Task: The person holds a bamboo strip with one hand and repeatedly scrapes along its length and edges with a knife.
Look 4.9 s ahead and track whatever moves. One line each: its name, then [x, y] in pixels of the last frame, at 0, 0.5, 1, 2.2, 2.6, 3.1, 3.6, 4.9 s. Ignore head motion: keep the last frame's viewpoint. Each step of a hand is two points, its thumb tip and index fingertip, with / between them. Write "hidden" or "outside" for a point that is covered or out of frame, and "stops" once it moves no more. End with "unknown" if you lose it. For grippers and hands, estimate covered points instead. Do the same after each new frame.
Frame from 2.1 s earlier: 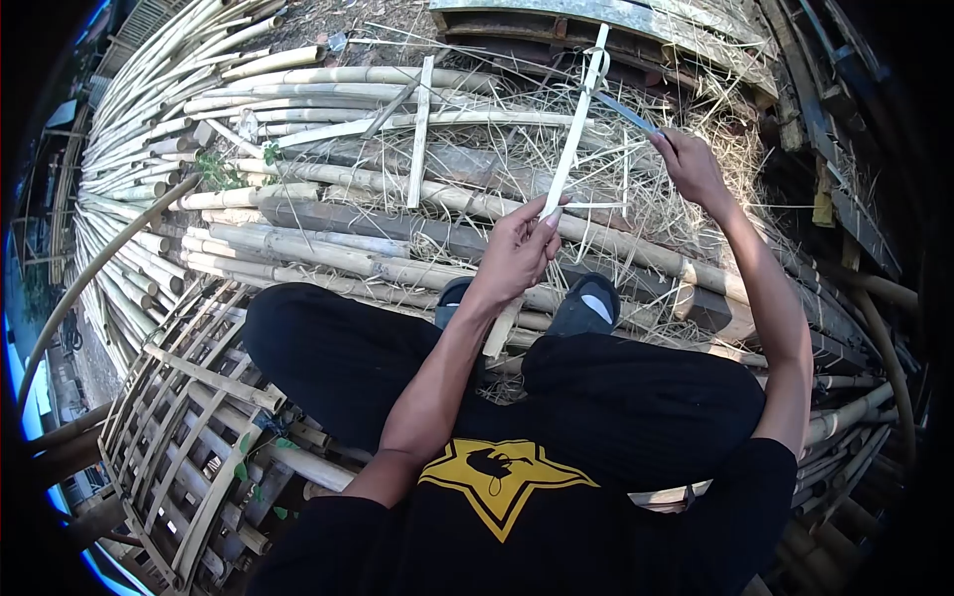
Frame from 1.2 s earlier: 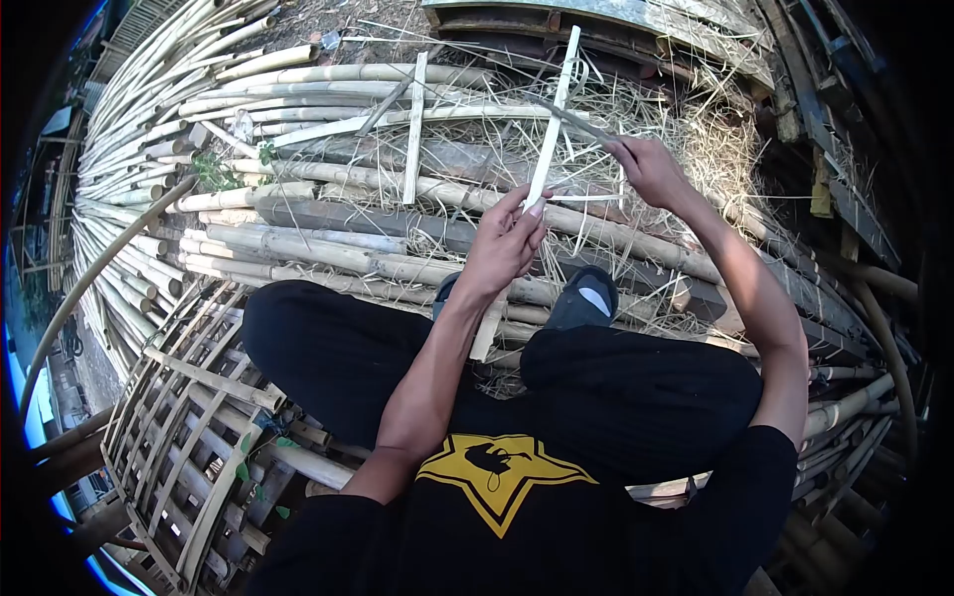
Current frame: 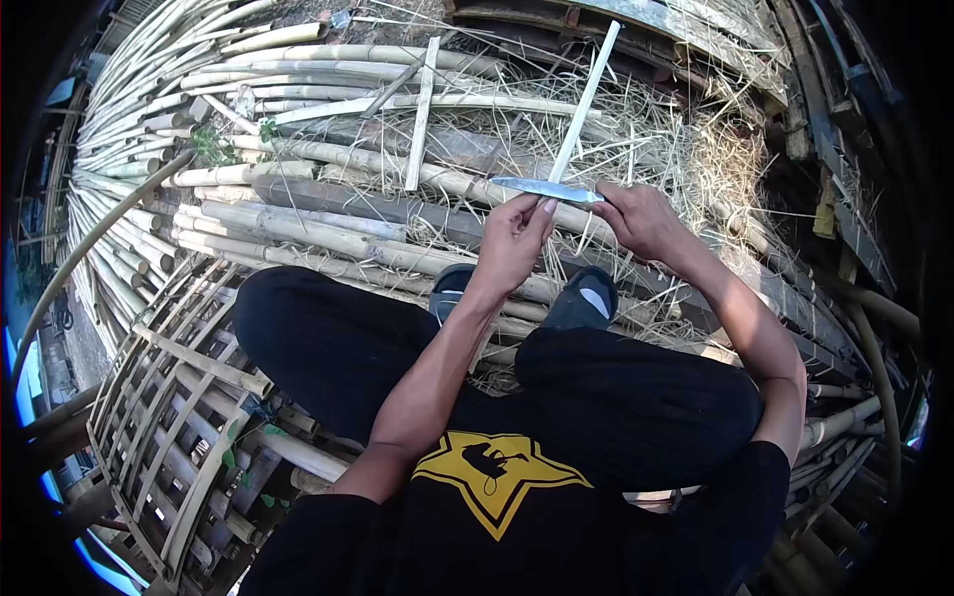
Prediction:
knife with black handle: [563, 192] [598, 140] [569, 181] [623, 141] [563, 195] [574, 179] [674, 121] [611, 135]
narrow bamboo strip: [549, 188] [551, 189] [548, 196] [570, 217] [542, 204] [543, 199] [551, 199] [563, 211]
left hand: [552, 206]/[561, 206] [556, 201]/[561, 186] [552, 200]/[553, 186] [575, 218]/[582, 218] [547, 201]/[559, 206] [548, 196]/[564, 197] [555, 205]/[570, 195] [566, 221]/[579, 210]
right hand: [593, 201]/[605, 206] [626, 163]/[637, 179] [598, 186]/[615, 186] [600, 149]/[603, 173] [588, 212]/[602, 222] [604, 190]/[621, 191] [682, 135]/[690, 162] [634, 152]/[654, 173]

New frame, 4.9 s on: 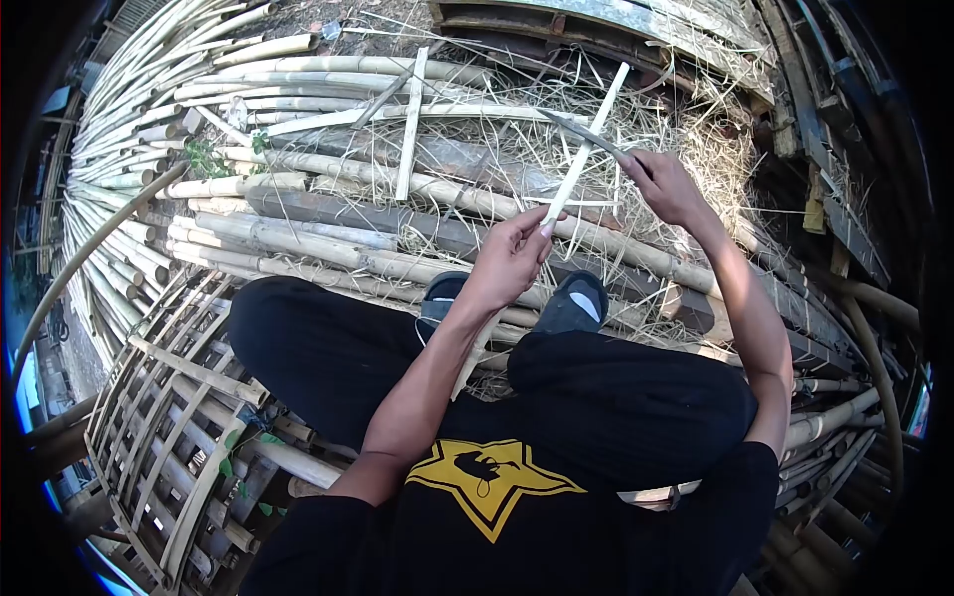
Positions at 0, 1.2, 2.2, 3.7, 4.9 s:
knife with black handle: [598, 142] [607, 133] [573, 168] [615, 141] [695, 160]
narrow bamboo strip: [552, 218] [558, 196] [565, 200] [552, 203] [594, 235]
left hand: [554, 227]/[568, 217] [541, 217]/[547, 194] [569, 241]/[572, 257] [548, 221]/[553, 242] [571, 259]/[567, 280]
right hand: [620, 158]/[642, 178] [641, 154]/[641, 125] [560, 209]/[567, 222] [634, 155]/[642, 173] [699, 167]/[706, 185]

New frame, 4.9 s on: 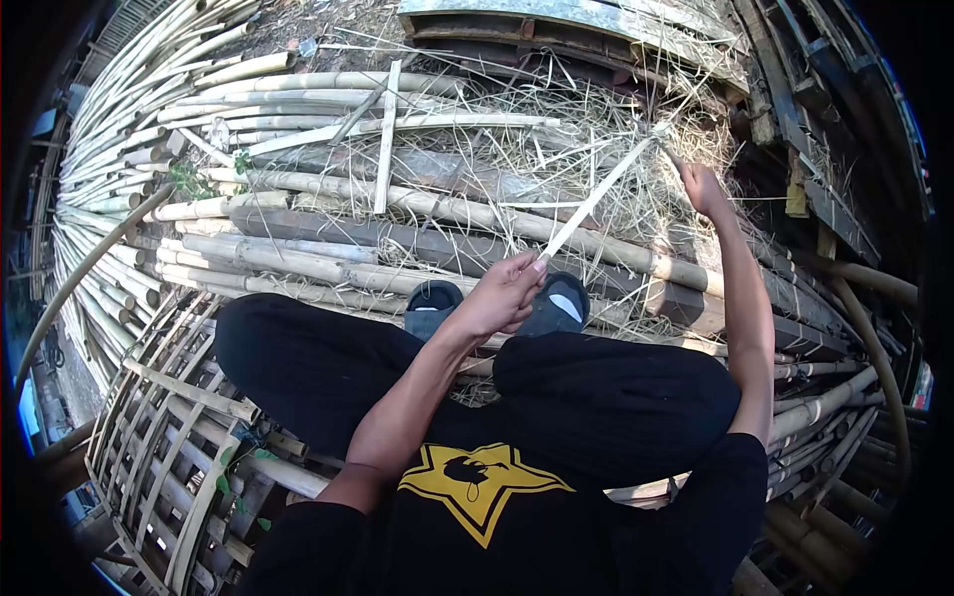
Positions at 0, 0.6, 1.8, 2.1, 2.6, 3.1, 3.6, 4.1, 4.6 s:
knife with black handle: [669, 153] [638, 156] [650, 145] [638, 142] [609, 136] [520, 204] [523, 230] [597, 158] [527, 213]
narrow bamboo strip: [563, 235] [523, 221] [521, 233] [512, 228] [546, 230] [520, 226] [513, 218] [539, 236] [519, 224]
left hand: [543, 261]/[540, 282] [512, 247]/[508, 260] [510, 253]/[514, 254] [499, 250]/[499, 252] [531, 269]/[531, 280] [524, 245]/[529, 247] [514, 235]/[523, 243] [535, 254]/[541, 251] [524, 233]/[529, 230]
right hand: [674, 161]/[682, 178] [641, 159]/[648, 191] [664, 158]/[671, 164] [653, 156]/[663, 188] [586, 160]/[592, 176] [540, 219]/[553, 221] [544, 241]/[557, 242] [605, 170]/[615, 182] [552, 227]/[561, 231]

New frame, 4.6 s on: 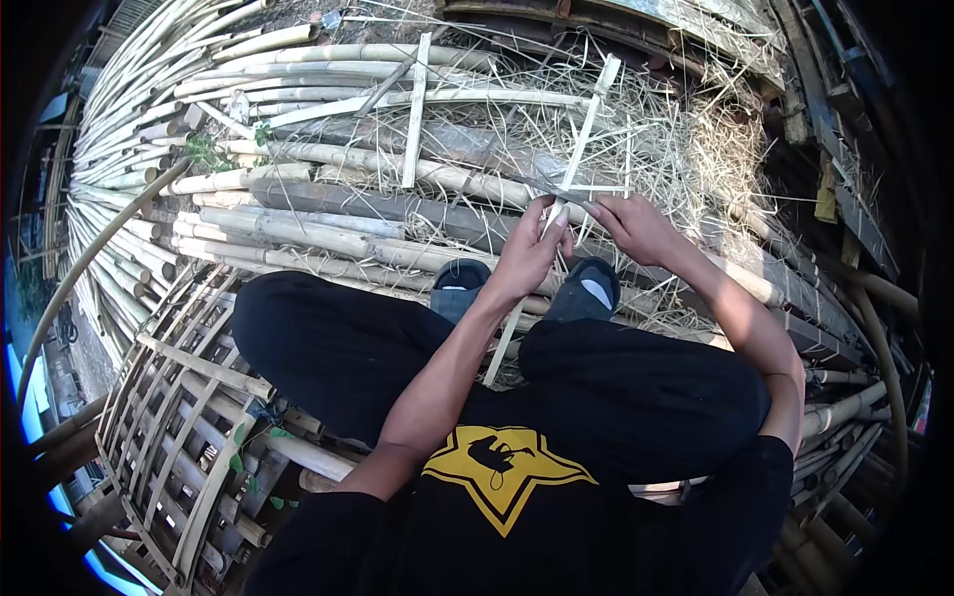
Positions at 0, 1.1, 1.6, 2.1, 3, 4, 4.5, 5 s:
knife with black handle: [566, 195] [573, 200] [612, 149] [627, 158] [612, 151] [618, 145] [767, 111] [651, 116]
narrow bamboo strip: [558, 206] [551, 218] [565, 233] [570, 246] [556, 237] [589, 218] [737, 168] hidden
left hand: [563, 215]/[567, 212] [558, 215]/[568, 215] [576, 223]/[586, 211] [581, 243]/[591, 227] [564, 229]/[576, 226] [583, 231]/[583, 219] [565, 210]/[575, 189] [670, 564]/[752, 541]
right hand: [592, 211]/[600, 216] [589, 207]/[601, 218] [629, 159]/[643, 169] [636, 165]/[657, 162] [624, 165]/[640, 169] [597, 174]/[596, 191] [747, 120]/[749, 142] [640, 123]/[660, 138]

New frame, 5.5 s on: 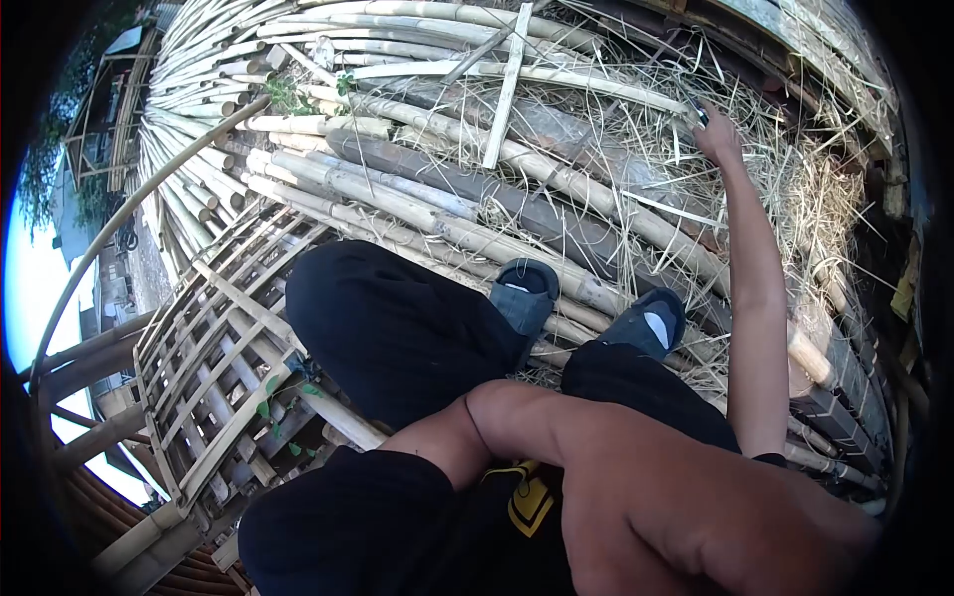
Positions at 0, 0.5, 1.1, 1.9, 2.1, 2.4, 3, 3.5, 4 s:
knife with black handle: [698, 110] [685, 137] [720, 210] [696, 252] [683, 105] [679, 156] [682, 196] [680, 192] [673, 207]
wide bamboo strip: [599, 85] [607, 107] [625, 183] [572, 200] [616, 217] [628, 220] [644, 227] [649, 223] [660, 234]
left hand: outside outside outside [588, 190]/[617, 201] [621, 225]/[640, 238] [629, 226]/[641, 245] [652, 236]/[651, 252] [651, 236]/[649, 253] [656, 243]/[651, 261]
right hand: [692, 124]/[702, 96] [686, 151]/[699, 150] [717, 237]/[714, 258] [665, 257]/[691, 284] [700, 172]/[721, 181] [690, 196]/[705, 216] [692, 217]/[709, 236] [697, 220]/[711, 233] [700, 228]/[713, 229]

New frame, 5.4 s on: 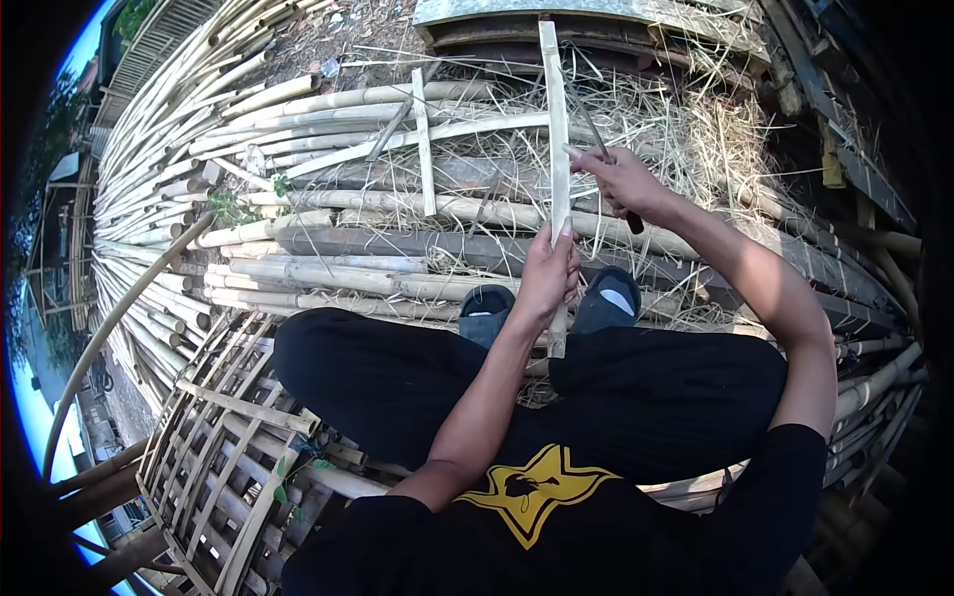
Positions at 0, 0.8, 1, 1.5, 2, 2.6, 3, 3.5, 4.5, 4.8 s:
knife with black handle: [604, 153] [585, 156] [572, 156] [559, 222] [562, 224] [682, 52] [671, 126] [579, 204] [747, 113] [605, 167]
wide bamboo strip: [560, 194] [582, 180] [578, 190] [546, 170] [554, 179] [612, 203] [557, 207] [558, 190] [577, 179] [569, 188]
left hand: [568, 224]/[576, 238] [498, 246]/[467, 226] [540, 268]/[524, 266] [568, 235]/[554, 252] [575, 257]/[561, 255] [607, 320]/[592, 312] [581, 246]/[571, 256] [588, 247]/[569, 260] [599, 273]/[575, 285] [592, 253]/[575, 267]
right hand: [574, 148]/[585, 180] [602, 168]/[601, 157] [588, 179]/[588, 153] [586, 228]/[599, 226] [587, 217]/[598, 213] [695, 83]/[700, 84] [667, 137]/[683, 157] [605, 214]/[620, 213] [730, 119]/[747, 147] [625, 179]/[643, 187]

